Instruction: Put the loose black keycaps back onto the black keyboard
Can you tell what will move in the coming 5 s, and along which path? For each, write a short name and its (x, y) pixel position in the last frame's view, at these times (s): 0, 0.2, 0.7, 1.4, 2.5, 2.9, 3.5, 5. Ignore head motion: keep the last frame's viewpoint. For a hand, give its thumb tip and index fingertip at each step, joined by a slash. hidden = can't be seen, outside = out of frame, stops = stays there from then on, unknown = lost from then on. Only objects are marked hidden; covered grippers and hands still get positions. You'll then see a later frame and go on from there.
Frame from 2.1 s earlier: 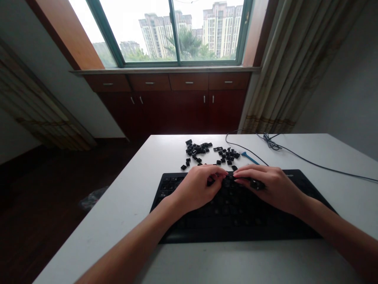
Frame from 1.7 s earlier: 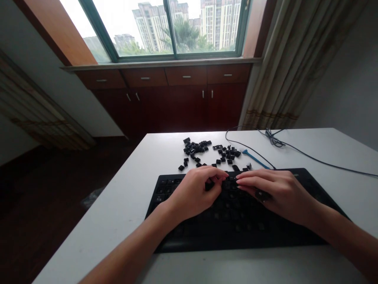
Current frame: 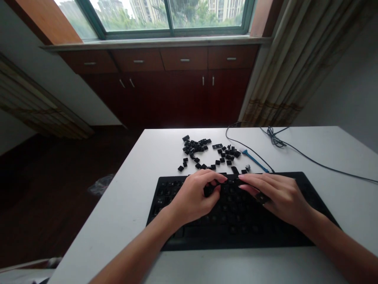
black keycap puller with brush: (262, 198) (263, 197) (274, 186) (272, 180) (254, 202) (254, 203) (252, 163) (220, 166)
small black keycap: (236, 181) (239, 179) (253, 166) (252, 164) (242, 170) (242, 170) hidden hidden
left hand: (217, 191)/(228, 183) (215, 192)/(229, 183) (219, 179)/(225, 172) (191, 151)/(195, 149) (220, 194)/(228, 193) (225, 200)/(231, 179) (210, 183)/(212, 181) (203, 185)/(204, 182)
right hand: (250, 189)/(241, 179) (251, 186)/(243, 176) (259, 175)/(253, 165) (259, 173)/(254, 161) (246, 194)/(235, 190) (238, 196)/(228, 191) (268, 141)/(248, 160) (226, 152)/(218, 160)

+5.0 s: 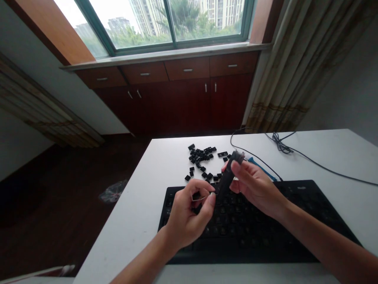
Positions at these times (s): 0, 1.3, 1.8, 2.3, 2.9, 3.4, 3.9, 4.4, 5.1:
black keycap puller with brush: (227, 177) (255, 173) (256, 185) (253, 180) (256, 181) (259, 180) (259, 179) (251, 172) (247, 172)
left hand: (211, 197)/(212, 194) (228, 208)/(230, 198) (233, 207)/(234, 201) stops
right hand: (232, 165)/(225, 171) (238, 163)/(247, 185) (238, 175)/(243, 195) (235, 171)/(243, 193) (241, 169)/(244, 193) (245, 168)/(247, 191) (244, 167)/(248, 190) (237, 166)/(242, 188) (231, 166)/(241, 185)

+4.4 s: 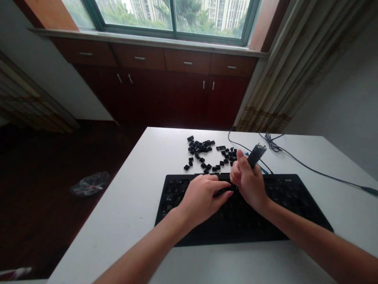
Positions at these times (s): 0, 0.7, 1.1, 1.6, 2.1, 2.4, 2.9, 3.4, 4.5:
black keycap puller with brush: (252, 161) (248, 160) (245, 159) (247, 162) (261, 169) (262, 168) (266, 163) (253, 170) (237, 195)
left hand: (232, 193)/(231, 191) (232, 193)/(232, 190) (231, 193)/(233, 190) (230, 194)/(230, 193) (233, 193)/(227, 195) (233, 193)/(227, 196) (236, 192)/(234, 185) (232, 190)/(232, 181) (213, 190)/(216, 181)
right hand: (240, 155)/(242, 176) (234, 155)/(241, 174) (228, 157)/(241, 175) (227, 160)/(240, 178) (239, 161)/(250, 183) (242, 161)/(253, 182) (269, 146)/(265, 167) (239, 171)/(233, 174) (229, 194)/(218, 183)

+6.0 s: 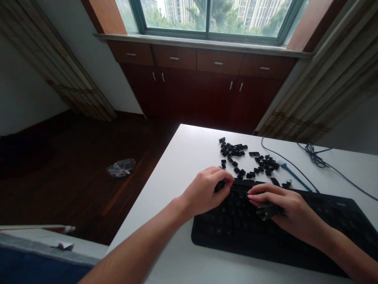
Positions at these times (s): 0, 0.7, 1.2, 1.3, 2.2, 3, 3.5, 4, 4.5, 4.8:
black keycap puller with brush: (268, 211) (270, 208) (287, 181) (280, 174) (277, 182) (276, 202) (328, 204) (319, 217) (308, 218) (306, 222)
small black keycap: hidden hidden hidden hidden hidden (247, 190) (274, 191) hidden hidden hidden
left hand: (230, 185)/(235, 184) (229, 185)/(234, 184) (220, 167)/(223, 157) (207, 163)/(211, 153) (217, 158)/(215, 151) (248, 203)/(243, 189) (280, 200)/(278, 179) (291, 203)/(311, 175) (238, 202)/(256, 193) (238, 202)/(253, 201)
right hand: (260, 205)/(251, 203) (263, 204)/(252, 205) (277, 172)/(267, 185) (269, 166)/(263, 176) (252, 172)/(263, 198) (251, 201)/(249, 190) (306, 200)/(297, 190) (306, 209)/(293, 198) (298, 210)/(285, 203) (305, 209)/(285, 204)

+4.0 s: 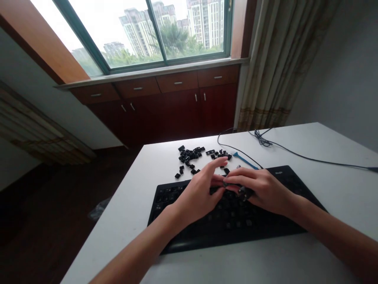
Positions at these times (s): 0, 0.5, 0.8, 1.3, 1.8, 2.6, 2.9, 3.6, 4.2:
black keycap puller with brush: (245, 192) (243, 197) (241, 201) (264, 170) (245, 198) (241, 161) (226, 169) (254, 175) (260, 193)
small black keycap: hidden (224, 186) (224, 189) (239, 162) (233, 171) hidden hidden hidden hidden
left hand: (223, 188)/(230, 159) (186, 204)/(195, 189) (185, 203)/(195, 198) stops
right hand: (238, 190)/(222, 183) (238, 192)/(225, 190) (243, 189)/(226, 191) (246, 169)/(241, 163) (238, 189)/(227, 187) (222, 161)/(234, 182) (209, 161)/(225, 184) (243, 181)/(240, 177) (249, 185)/(243, 174)

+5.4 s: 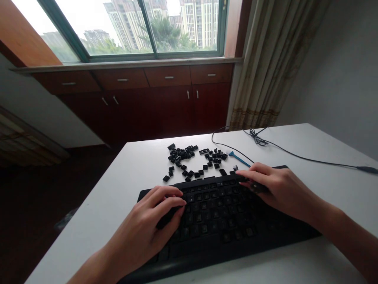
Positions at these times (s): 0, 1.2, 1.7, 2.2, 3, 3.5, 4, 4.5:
black keycap puller with brush: (258, 187) (262, 181) (269, 185) (268, 187) (268, 187) (269, 189) (276, 194) (290, 173)
right hand: (252, 186)/(238, 174) (250, 185)/(244, 180) (257, 190)/(247, 182) (256, 190)/(248, 188) (255, 191)/(247, 189) (256, 192)/(247, 190) (260, 201)/(253, 197) (263, 181)/(263, 180)

